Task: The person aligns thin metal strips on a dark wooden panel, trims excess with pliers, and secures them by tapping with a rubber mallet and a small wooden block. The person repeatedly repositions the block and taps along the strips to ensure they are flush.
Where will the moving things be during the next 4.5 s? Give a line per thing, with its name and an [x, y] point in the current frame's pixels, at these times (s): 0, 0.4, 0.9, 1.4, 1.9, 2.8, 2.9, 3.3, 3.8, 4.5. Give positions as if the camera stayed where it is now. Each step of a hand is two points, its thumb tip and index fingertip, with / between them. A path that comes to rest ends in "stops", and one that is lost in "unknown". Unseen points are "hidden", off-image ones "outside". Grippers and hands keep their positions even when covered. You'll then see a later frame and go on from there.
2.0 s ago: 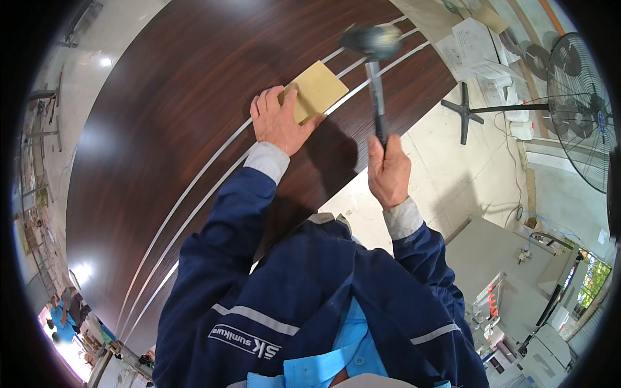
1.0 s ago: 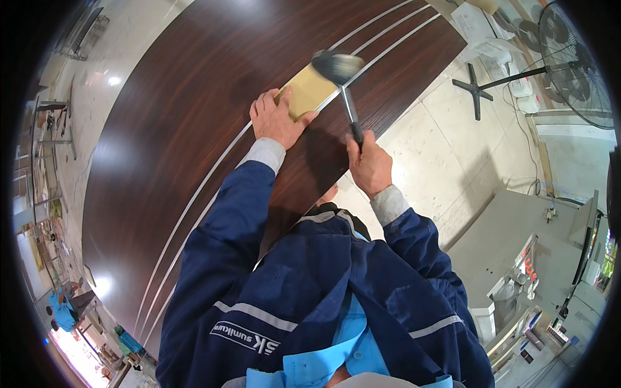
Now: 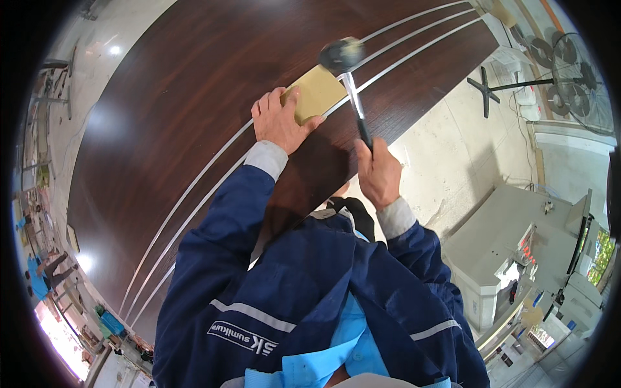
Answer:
black rubber mallet: [349, 82] [355, 119] [282, 144] [219, 190] [203, 222] [160, 269] [165, 277] [149, 290] [144, 306] [131, 313]
tan wooden block: [313, 94] [286, 115] [246, 153] [213, 188] [195, 212] [158, 263] [156, 264] [149, 276] [141, 287] [134, 303]
left hand: [320, 120]/[294, 89] [294, 141]/[268, 111] [253, 176]/[230, 148] [221, 207]/[199, 181] [202, 231]/[182, 206] [167, 276]/[150, 258] [165, 277]/[148, 261] [157, 286]/[141, 272] [147, 296]/[133, 282] [141, 311]/[128, 299]
right hand: [356, 144]/[367, 147] [332, 163]/[344, 167] [286, 209]/[300, 211] [249, 238]/[264, 236] [226, 259]/[240, 259] [184, 301]/[194, 300] [181, 303]/[191, 303] [171, 311]/[181, 313] [160, 322]/[170, 322] [149, 332]/[156, 332]

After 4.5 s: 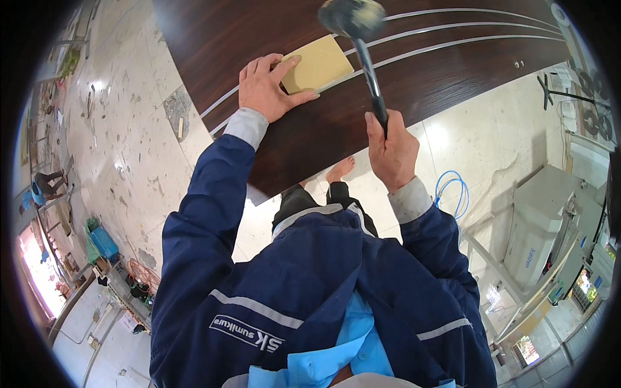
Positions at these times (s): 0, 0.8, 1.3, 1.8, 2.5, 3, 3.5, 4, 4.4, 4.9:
black rubber mallet: [361, 48] [263, 95] [240, 112] [247, 116] [326, 163] [299, 135] [371, 126] [401, 117] [374, 122] [334, 145]
tan wooden block: [314, 67] [242, 108] [240, 108] [238, 111] [250, 143] [274, 127] [320, 97] [345, 85] stops
left hand: [312, 96]/[296, 59] [251, 135]/[212, 90] [246, 137]/[207, 96] [240, 137]/[209, 101] [253, 170]/[237, 135] [276, 155]/[258, 118] [319, 126]/[306, 86] [299, 172]/[270, 130] [280, 174]/[251, 136] [249, 139]/[245, 131]
right hand: [364, 116]/[375, 124] [294, 152]/[311, 159] [280, 160]/[299, 165] [285, 161]/[301, 166] [323, 197]/[330, 183] [321, 194]/[332, 185] [356, 174]/[364, 174] [391, 178]/[392, 193] [367, 186]/[372, 189] [349, 200]/[349, 211]

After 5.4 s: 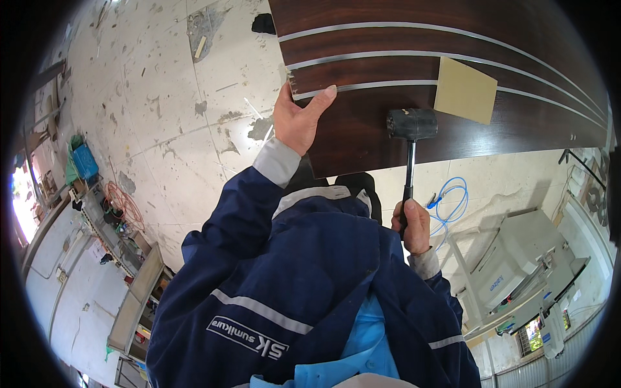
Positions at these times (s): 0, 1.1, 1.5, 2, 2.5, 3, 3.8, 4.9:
black rubber mallet: [411, 144] [424, 114] [449, 128] [489, 122] [524, 97] [524, 97] [524, 97] [583, 150]
tan wooden block: [466, 90] [466, 90] [466, 90] [466, 90] [466, 90] [466, 90] [468, 119] [492, 105]
left hand: [332, 89]/[318, 78] [345, 83]/[288, 59] [405, 156]/[402, 99] [418, 148]/[405, 91] [429, 125]/[407, 82] [320, 96]/[305, 91] [424, 138]/[421, 91] [471, 129]/[487, 91]
right hand: [409, 200]/[396, 215] [422, 181]/[430, 162] [432, 190]/[429, 179] [462, 174]/[461, 169] [480, 123]/[493, 101] [397, 130]/[406, 88] [451, 143]/[479, 95] [556, 169]/[552, 154]

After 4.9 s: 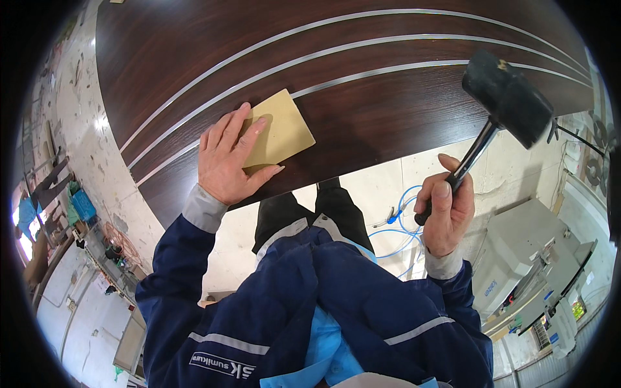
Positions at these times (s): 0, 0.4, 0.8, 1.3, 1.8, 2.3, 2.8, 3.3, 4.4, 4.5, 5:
black rubber mallet: [493, 124] [319, 153] [321, 139] [402, 118] [442, 139] [444, 140] [467, 110] [509, 120] [564, 113] [551, 102] [569, 99]
tan wooden block: [275, 130] [267, 119] [289, 105] [364, 82] [362, 90] [362, 90] [385, 77] [450, 72] [516, 74] [521, 73] [540, 69]
left hand: [275, 164]/[266, 116] [268, 157]/[255, 112] [289, 139]/[275, 93] [367, 121]/[356, 70] [311, 179]/[287, 118] [326, 162]/[301, 97] [364, 110]/[356, 56] [429, 103]/[427, 53] [500, 92]/[500, 53] [505, 91]/[506, 55] [528, 85]/[528, 53]
right hand: [439, 179]/[437, 152] [348, 202]/[353, 173] [345, 199]/[351, 175] [404, 181]/[409, 166] [429, 197]/[422, 180] [420, 207]/[422, 187] [425, 189]/[432, 170] [468, 161]/[474, 152] [540, 143]/[537, 140] [534, 139]/[533, 137] [556, 128]/[555, 125]

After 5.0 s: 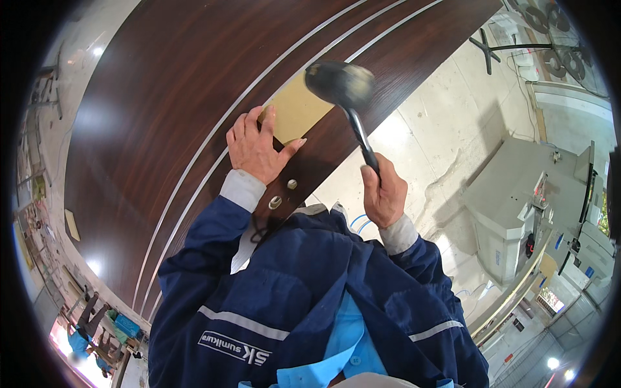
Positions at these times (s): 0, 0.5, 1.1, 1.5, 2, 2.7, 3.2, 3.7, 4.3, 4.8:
black rubber mallet: [349, 109] [364, 79] [407, 37] [441, 16] [453, 7] outside outside outside outside outside
tan wooden block: [298, 106] [336, 76] [384, 36] [409, 19] [435, 4] outside outside outside outside outside
left hand: [299, 140]/[272, 105] [337, 106]/[310, 72] [385, 62]/[363, 29] [411, 39]/[390, 10] [438, 21]/outside [458, 10]/outside [467, 2]/outside outside outside outside
right hand: [360, 162]/[367, 151] [388, 133]/[393, 126] [431, 80]/[434, 84] [459, 57]/[459, 61] [469, 39]/[472, 42] [494, 19]/[494, 24] [494, 17]/[495, 19] [504, 8]/[505, 13] [501, 5]/[502, 11] [510, 13]/[507, 19]

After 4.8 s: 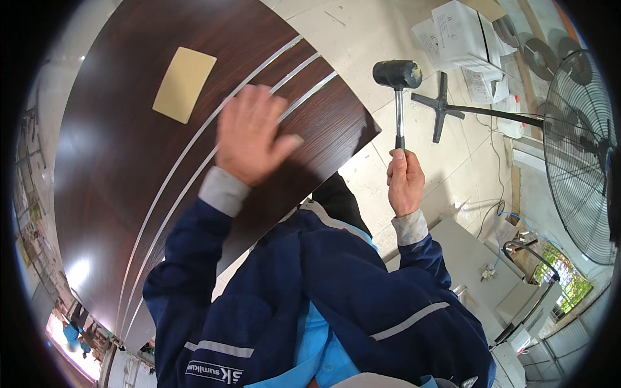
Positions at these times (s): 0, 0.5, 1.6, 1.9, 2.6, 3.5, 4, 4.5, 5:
black rubber mallet: [399, 93] [390, 86] [365, 92] [366, 91] [358, 64] [388, 71] [390, 70] [221, 32] [195, 53]
left hand: [294, 142]/[276, 98] [365, 144]/[334, 88] [369, 154]/[325, 104] [294, 182]/[238, 164] [327, 148]/[272, 112] [366, 106]/[323, 63] [350, 102]/[312, 61] [328, 131]/[290, 93] [267, 103]/[224, 86]
right hand: [398, 151]/[391, 158] [403, 137]/[399, 139] [407, 135]/[406, 128] [404, 141]/[403, 134] [395, 125]/[390, 120] [413, 122]/[403, 131] [403, 123]/[398, 132] [243, 63]/[254, 60] [318, 68]/[311, 73]

